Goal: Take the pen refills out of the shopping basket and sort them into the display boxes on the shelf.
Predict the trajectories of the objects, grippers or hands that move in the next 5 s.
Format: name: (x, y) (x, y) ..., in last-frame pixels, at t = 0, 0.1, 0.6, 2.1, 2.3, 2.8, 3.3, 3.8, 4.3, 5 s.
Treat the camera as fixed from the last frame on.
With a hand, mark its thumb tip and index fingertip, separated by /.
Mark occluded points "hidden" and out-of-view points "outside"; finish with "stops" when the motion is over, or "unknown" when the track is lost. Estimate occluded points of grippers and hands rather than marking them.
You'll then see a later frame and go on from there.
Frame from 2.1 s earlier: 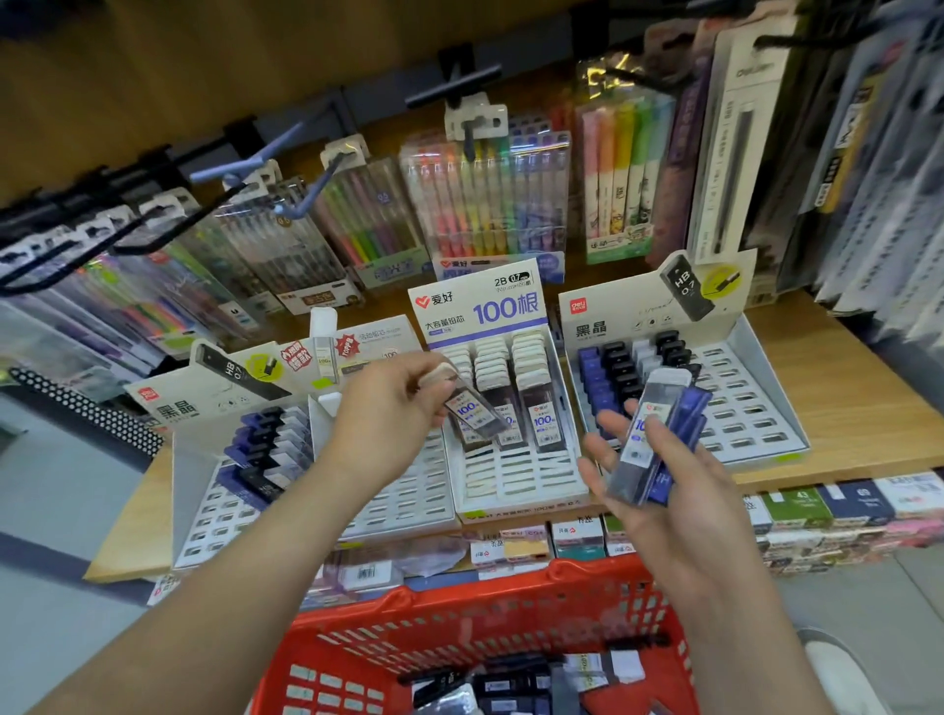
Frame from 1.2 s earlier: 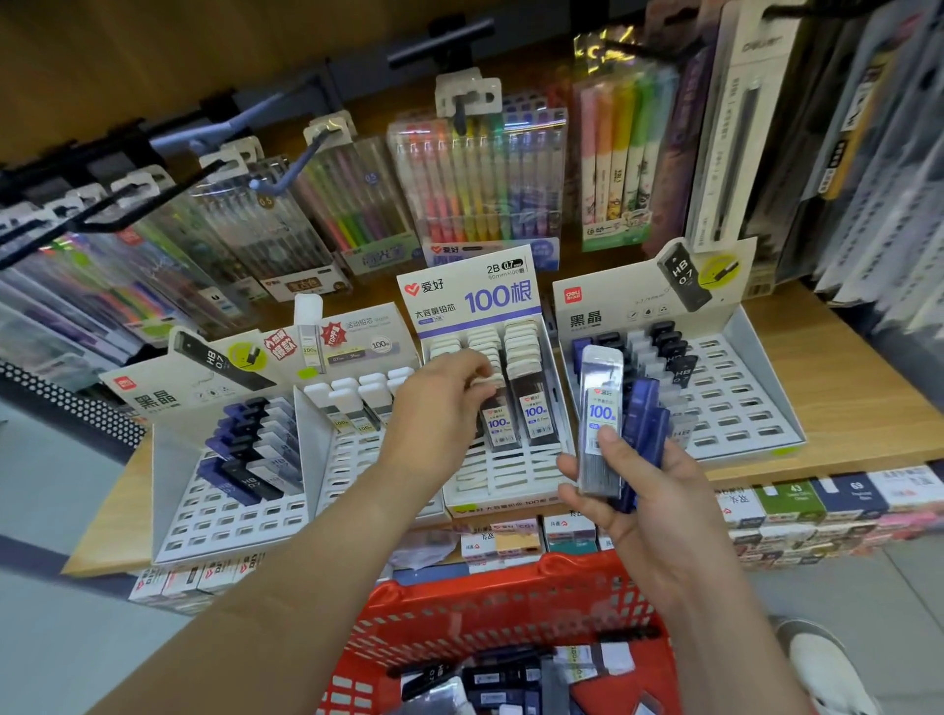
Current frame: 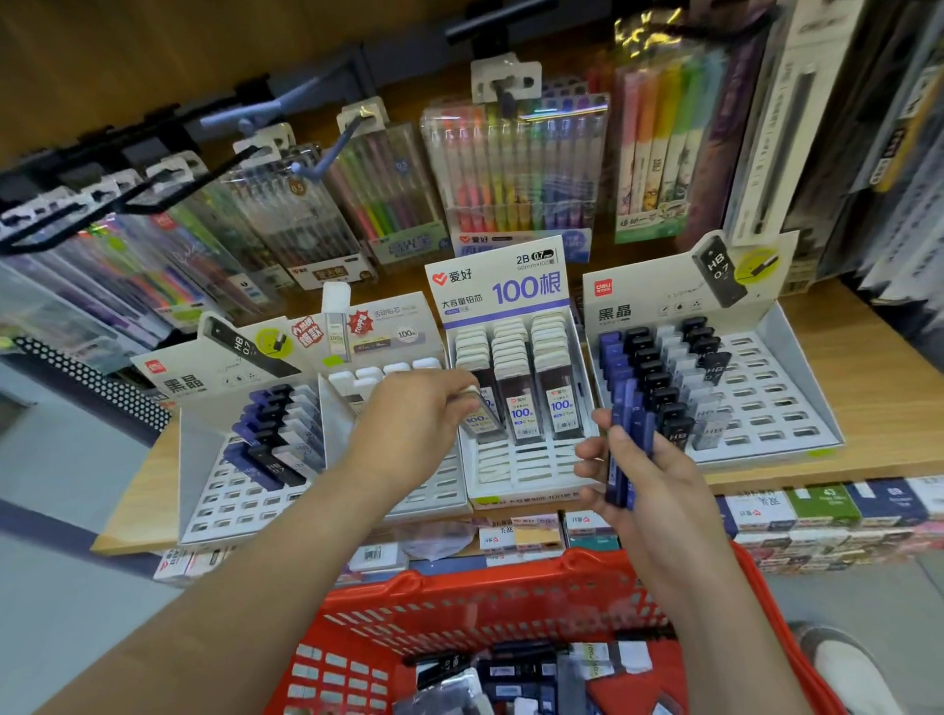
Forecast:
blue lead refill case: (619, 439) (620, 440) (609, 445) (545, 442) (355, 423) (222, 470) (242, 484) stops
blue lead refill case: (642, 447) (643, 447) (635, 437) (655, 478) (597, 460) (420, 504) (406, 518) (395, 497) (401, 491) (531, 530)
left hand: (474, 391)/(473, 393) (475, 389)/(472, 394) (469, 392)/(483, 388) (494, 410)/(511, 394) (308, 394)/(326, 379) (194, 455)/(207, 449) (219, 468)/(231, 463) (233, 474)/(247, 453) (385, 482)/(399, 467) (541, 511)/(538, 472)
right hand: (610, 427)/(588, 412) (612, 426)/(588, 410) (605, 435)/(583, 418) (636, 424)/(597, 431) (566, 438)/(541, 432) (394, 500)/(384, 486) (373, 517)/(375, 502) (382, 520)/(372, 500) (405, 483)/(412, 464) (534, 503)/(503, 528)

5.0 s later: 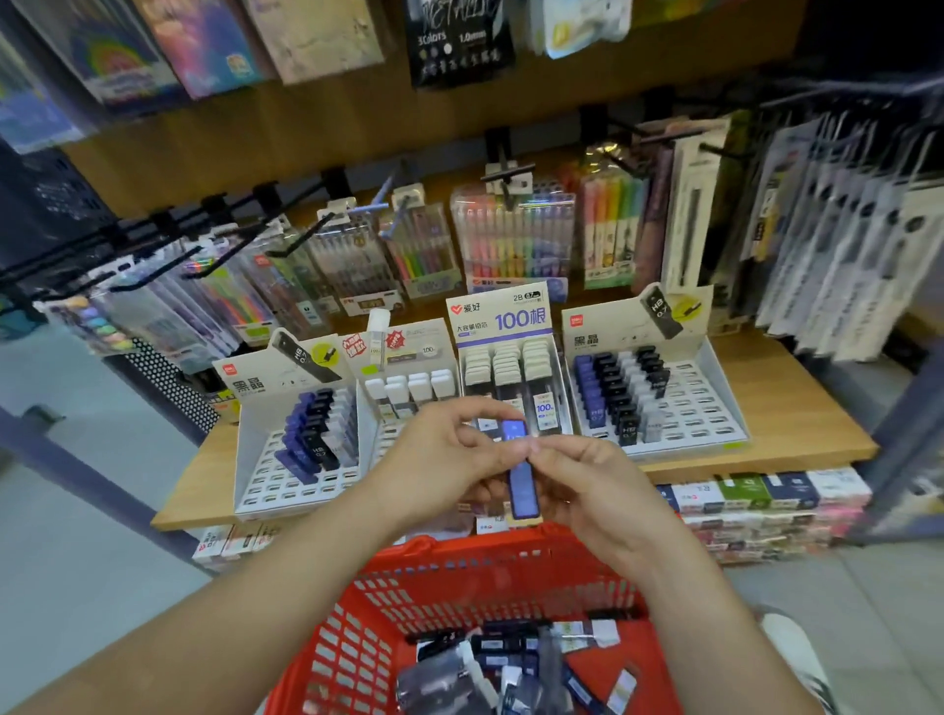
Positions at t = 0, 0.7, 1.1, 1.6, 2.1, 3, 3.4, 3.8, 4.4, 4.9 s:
blue lead refill case: (519, 469) (595, 416) stops
clear lead case with white cap and blue 100 label: hidden hidden hidden hidden hidden (450, 689) (450, 662) (507, 621) (448, 468) (488, 464)
clear lead case with white cap and blue 100 label: hidden hidden hidden hidden hidden (476, 707) (464, 689) (533, 665) (513, 556) (549, 496)
clear lead case with white cap and green label: hidden hidden hidden hidden hidden hidden hidden hidden (552, 628) (587, 574)
left hand: (526, 444)/(524, 422) (591, 403)/(596, 399) (602, 408)/(603, 396) (601, 408)/(597, 406) (479, 644)/(490, 649) (464, 709)/(443, 682) (470, 679)/(474, 683) (528, 649)/(543, 648) (461, 487)/(452, 472) (458, 429)/(461, 425)
right hand: (522, 445)/(501, 459) (654, 472)/(670, 420) (655, 472)/(671, 418) (653, 482)/(667, 427) (596, 648)/(588, 636) outside/(589, 695) (597, 678)/(589, 676) (509, 619)/(506, 629) (467, 523)/(467, 525) (512, 493)/(516, 492)

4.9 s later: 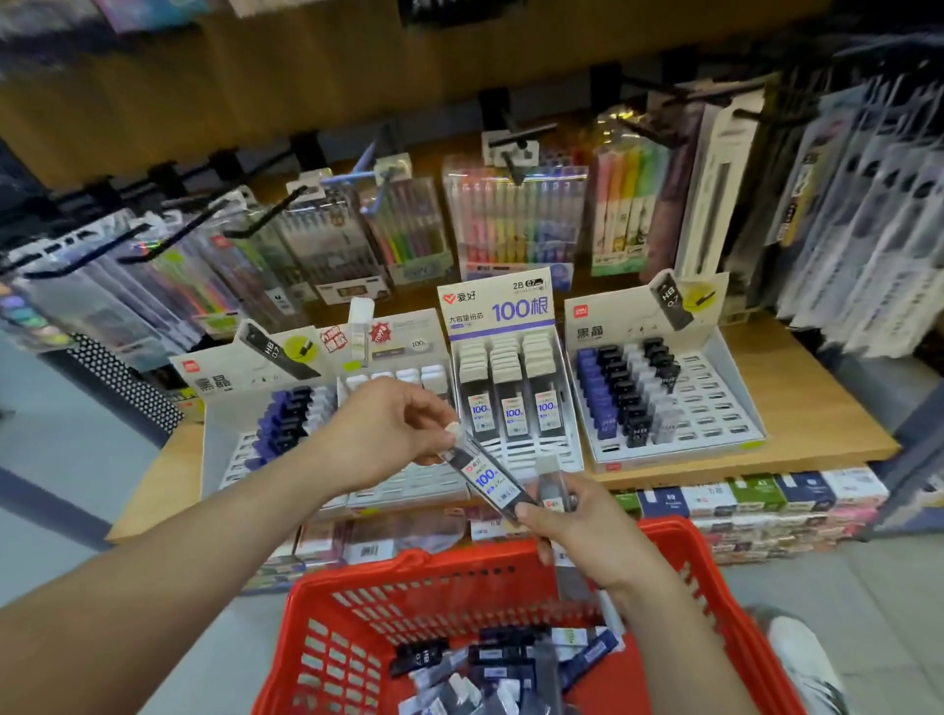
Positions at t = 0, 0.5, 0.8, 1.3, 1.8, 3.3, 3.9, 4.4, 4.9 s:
clear lead case with white cap and blue 100 label: (488, 475) (471, 414) (476, 424) (482, 423) stops
clear lead case with white cap and blue 100 label: (556, 509) (587, 491) (584, 494) (578, 488) (553, 469) (529, 411) (543, 418) (544, 415) (544, 410)
clear lead case with white cap and green label: (602, 597) (580, 538) (579, 537) (578, 543) (572, 536) (614, 525) (603, 494) (603, 480) (593, 482)
left hand: (454, 437)/(458, 433) (465, 399)/(461, 402) (471, 411)/(453, 421) (485, 404)/(467, 412) (463, 394)/(455, 372) (520, 385)/(530, 375) (543, 400)/(547, 385) (540, 389)/(548, 373) (539, 384)/(548, 355)
right hand: (516, 507)/(519, 505) (574, 433)/(563, 431) (573, 435)/(561, 431) (576, 448)/(555, 429) (553, 449)/(565, 453) (639, 500)/(639, 495) (617, 461)/(644, 445) (608, 455)/(628, 433) (618, 453)/(609, 438)

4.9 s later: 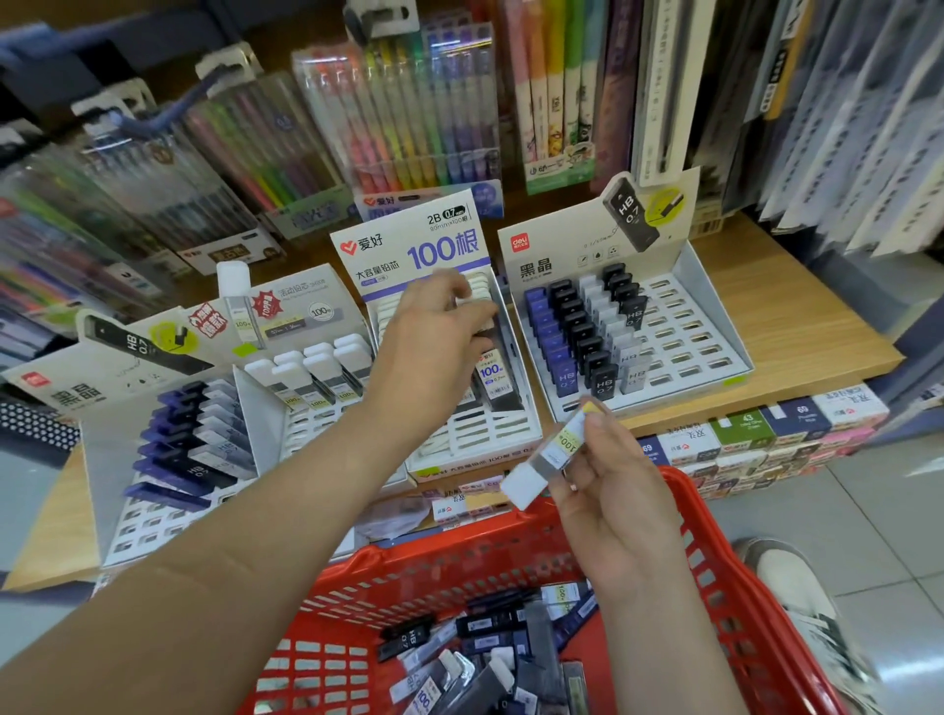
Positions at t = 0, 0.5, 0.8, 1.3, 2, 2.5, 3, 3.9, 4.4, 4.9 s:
clear lead case with white cap and green label: (552, 456) (505, 392) (456, 416) (270, 420) (275, 394) (271, 399) (269, 395) (284, 396) stops
left hand: (477, 342)/(483, 305) (467, 384)/(480, 351) (420, 359)/(404, 388) (235, 405)/(239, 399) (234, 379)/(252, 374) (242, 379)/(247, 354) (238, 376)/(214, 401) (252, 366)/(254, 372) (459, 354)/(451, 328) (459, 348)/(456, 333)
right hand: (578, 417)/(566, 399) (543, 417)/(546, 400) (487, 408)/(466, 457) (394, 478)/(381, 446) (397, 507)/(376, 443) (411, 524)/(388, 466) (395, 497)/(378, 435) (401, 496)/(377, 441) (525, 437)/(519, 406) (519, 448)/(518, 398)

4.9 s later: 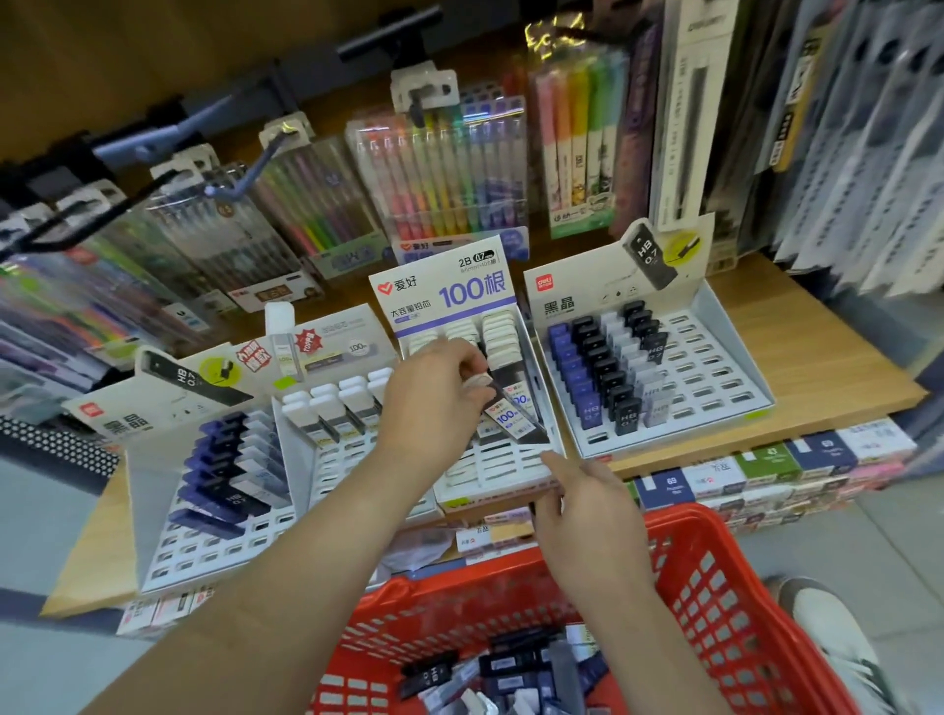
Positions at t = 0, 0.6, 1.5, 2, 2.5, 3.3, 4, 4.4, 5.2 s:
black lead refill case with barcode: hidden hidden hidden hidden hidden outside (533, 699) (489, 703) (521, 621)
bunch of blue lead refill cases: hidden hidden hidden hidden hidden outside outside outside (517, 690)
left hand: (488, 382)/(486, 368) (517, 379)/(527, 373) (500, 399)/(520, 376) outside outside outside outside/(446, 699) (443, 698)/(452, 669) (438, 706)/outside
right hand: (546, 479)/(544, 430) (543, 484)/(546, 432) (567, 500)/(538, 473) outside outside outside outside outside (480, 657)/(468, 687)

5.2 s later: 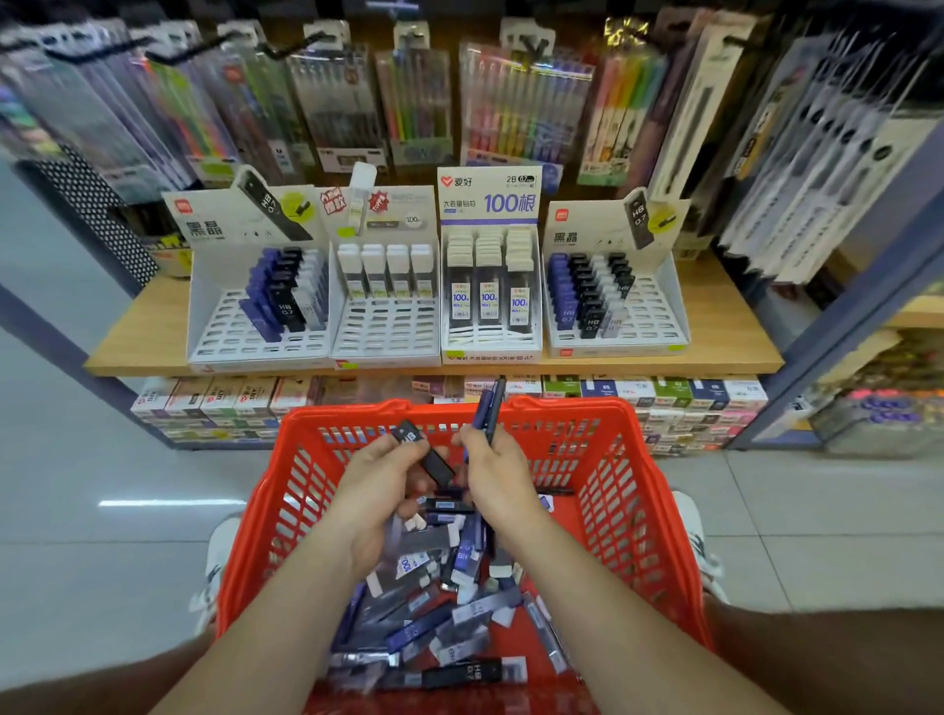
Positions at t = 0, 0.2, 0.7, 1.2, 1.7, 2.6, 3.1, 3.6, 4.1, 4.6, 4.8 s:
black HB lead refill case: (425, 454) (404, 449) (408, 421) (381, 384) (448, 372) (546, 285) (627, 298) (635, 286) (634, 290) (643, 283) (647, 280)
black lead refill case with barcode: (494, 411) (470, 424) (446, 441) (426, 387) (485, 392) (572, 297) (669, 314) (712, 350) (714, 346) (688, 311) (674, 304)
bunch of blue lead refill cases: (481, 450) (488, 487) (487, 509) (451, 485) (501, 482) (601, 374) (653, 376) (677, 403) (681, 397) (686, 379) (692, 372)
translucent grey lead refill case: (392, 534) (376, 531) (371, 524) (402, 485) (460, 463) (585, 363) (647, 362) (675, 388) (681, 384) (675, 367) (676, 363)
left hand: (429, 447)/(428, 452) (417, 436)/(418, 441) (447, 415)/(442, 451) (407, 357)/(419, 390) (476, 356)/(483, 378) (552, 244)/(581, 264) (625, 287)/(632, 274) (639, 271)/(643, 263) (642, 276)/(644, 271) (693, 273)/(683, 293) (691, 278)/(693, 288)
right hand: (462, 427)/(449, 443) (450, 457)/(438, 474) (433, 481)/(419, 507) (424, 458)/(421, 454) (444, 427)/(431, 409) (565, 317)/(566, 318) (645, 315)/(642, 336) (699, 337)/(672, 350) (699, 336)/(668, 342) (673, 313)/(669, 328) (652, 317)/(677, 316)

